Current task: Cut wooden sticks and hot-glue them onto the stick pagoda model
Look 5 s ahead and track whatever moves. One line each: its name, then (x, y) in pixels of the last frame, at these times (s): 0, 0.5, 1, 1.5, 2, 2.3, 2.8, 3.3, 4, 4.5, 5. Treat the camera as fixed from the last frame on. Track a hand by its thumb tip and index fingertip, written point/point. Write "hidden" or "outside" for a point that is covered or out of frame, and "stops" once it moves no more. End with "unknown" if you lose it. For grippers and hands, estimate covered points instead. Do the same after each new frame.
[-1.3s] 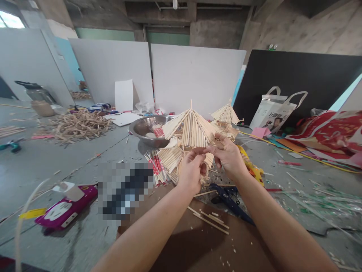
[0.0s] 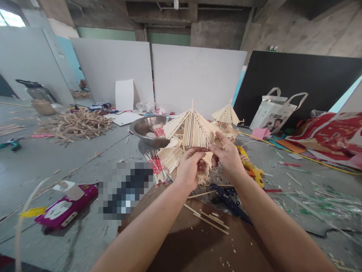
blue-handled cutter: (229, 199) (229, 199) (229, 199) (229, 199) (229, 199) (229, 199) (229, 199) (229, 199) (230, 196) (257, 170) (272, 166)
short wooden stick: (205, 150) (206, 150) (205, 150) (206, 149) (206, 149) (209, 154) (219, 162) (229, 172) (229, 168) (232, 166) (244, 185)
left hand: (206, 153)/(205, 152) (206, 153)/(205, 152) (206, 153)/(205, 152) (206, 153)/(205, 152) (206, 153)/(205, 151) (209, 159)/(209, 155) (229, 180)/(231, 178) (228, 176)/(229, 178) (230, 173)/(230, 177) (233, 172)/(233, 177) (243, 189)/(244, 191)
right hand: (209, 146)/(215, 132) (209, 147)/(217, 129) (208, 145)/(213, 131) (208, 145)/(213, 131) (209, 145)/(213, 131) (221, 155)/(229, 136) (237, 178)/(235, 153) (237, 191)/(232, 184) (234, 203)/(235, 200) (253, 180)/(256, 181) (264, 174)/(252, 173)

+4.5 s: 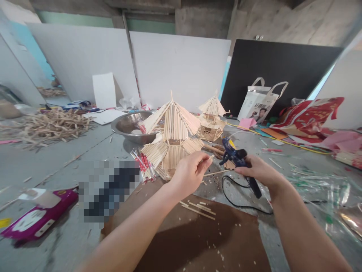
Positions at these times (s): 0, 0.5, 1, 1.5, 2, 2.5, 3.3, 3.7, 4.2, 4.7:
blue-handled cutter: (238, 159) (248, 154) (241, 155) (220, 162) (218, 163) (217, 164) (220, 159) (215, 162) (215, 163) (228, 164)
short wooden stick: (211, 157) (223, 174) (213, 159) (210, 160) (208, 161) (209, 161) (209, 161) (206, 160) (207, 163) (208, 166)
left hand: (212, 163)/(213, 168) (222, 179)/(223, 181) (213, 164)/(213, 168) (212, 164)/(211, 171) (211, 165)/(211, 172) (211, 165)/(210, 172) (209, 163)/(205, 173) (207, 164)/(207, 168) (207, 164)/(207, 167) (208, 168)/(205, 172)
right hand: (234, 169)/(237, 169) (241, 162)/(231, 163) (231, 165)/(229, 158) (223, 172)/(219, 162) (222, 173)/(219, 165) (219, 173)/(221, 170) (221, 167)/(223, 167) (219, 171)/(218, 163) (219, 172)/(218, 165) (237, 169)/(232, 162)

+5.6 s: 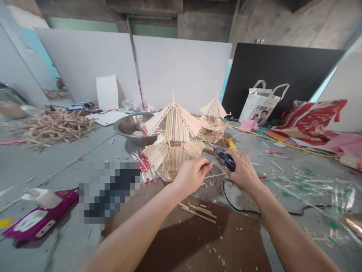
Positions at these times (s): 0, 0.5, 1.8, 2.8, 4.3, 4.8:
blue-handled cutter: (225, 159) (218, 165) (217, 167) (216, 166) (220, 176) (214, 186)
right hand: (228, 167)/(223, 156) (222, 174)/(217, 162) (221, 175)/(217, 165) (219, 175)/(218, 168) (219, 183)/(223, 175) (208, 193)/(215, 181)

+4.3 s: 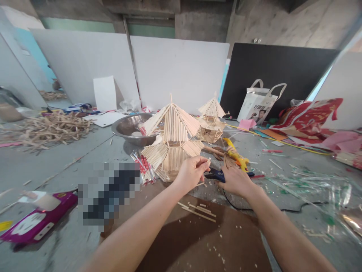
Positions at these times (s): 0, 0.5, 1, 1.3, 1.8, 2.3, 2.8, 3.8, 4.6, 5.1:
blue-handled cutter: (219, 175) (214, 185) (221, 193) stops
yellow hot glue gun: (235, 154) (235, 154) (235, 154) (235, 154) (235, 154) (235, 154) (241, 160) hidden hidden hidden
short wooden stick: (209, 160) (209, 160) (210, 161) (213, 166) (215, 167) (212, 163) (209, 160) (205, 154) stops
left hand: (211, 163)/(210, 168) (211, 163)/(209, 170) (211, 163)/(211, 172) (217, 167)/(214, 178) (216, 169)/(213, 177) (214, 166)/(210, 172) (211, 163)/(208, 168) (205, 157)/(203, 162) stops
right hand: (218, 182)/(223, 174) (207, 193)/(214, 180) (220, 163)/(214, 159) (216, 167)/(213, 167) (217, 166)/(217, 167) (240, 157)/(241, 161) (242, 162)/(241, 165) (239, 163)/(237, 165) (236, 164)/(236, 166) (236, 164)/(235, 166)

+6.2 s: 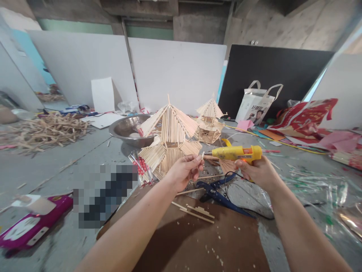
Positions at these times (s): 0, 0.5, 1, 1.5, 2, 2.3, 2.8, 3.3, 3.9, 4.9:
yellow hot glue gun: (239, 154) (239, 152) (235, 159) (239, 169) stops
short wooden stick: (203, 156) (203, 156) (201, 153) (202, 154) (214, 165) (215, 166) (218, 162) (214, 164) (198, 149) (189, 143)
left hand: (203, 158)/(201, 164) (203, 159)/(201, 165) (202, 157)/(200, 164) (201, 157)/(201, 163) (212, 167)/(212, 173) (213, 169)/(213, 174) (210, 163)/(213, 169) (217, 170)/(213, 171) (202, 154)/(198, 160) (189, 143)/(188, 148)

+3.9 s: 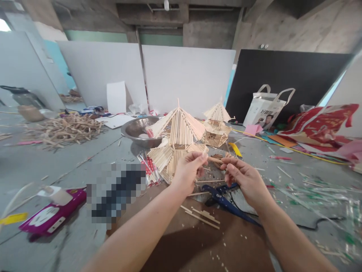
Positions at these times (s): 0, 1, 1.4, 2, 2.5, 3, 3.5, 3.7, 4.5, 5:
short wooden stick: (206, 151) (197, 145) (197, 146) (197, 144) (196, 144) hidden hidden hidden hidden hidden
left hand: (210, 157)/(205, 162) (197, 145)/(196, 150) (197, 145)/(196, 150) (197, 144)/(196, 149) (196, 144)/(196, 148) (191, 147)/(197, 149) (224, 171)/(221, 183) (223, 189)/(215, 203) (200, 224)/(200, 221) (180, 178)/(180, 180)
right hand: (228, 166)/(222, 162) (224, 169)/(220, 169) (224, 170)/(220, 169) (224, 170)/(220, 170) (224, 170)/(220, 170) (225, 169)/(221, 169) (223, 168)/(220, 168) (219, 168)/(217, 170) (212, 225)/(211, 225) (213, 210)/(211, 201)

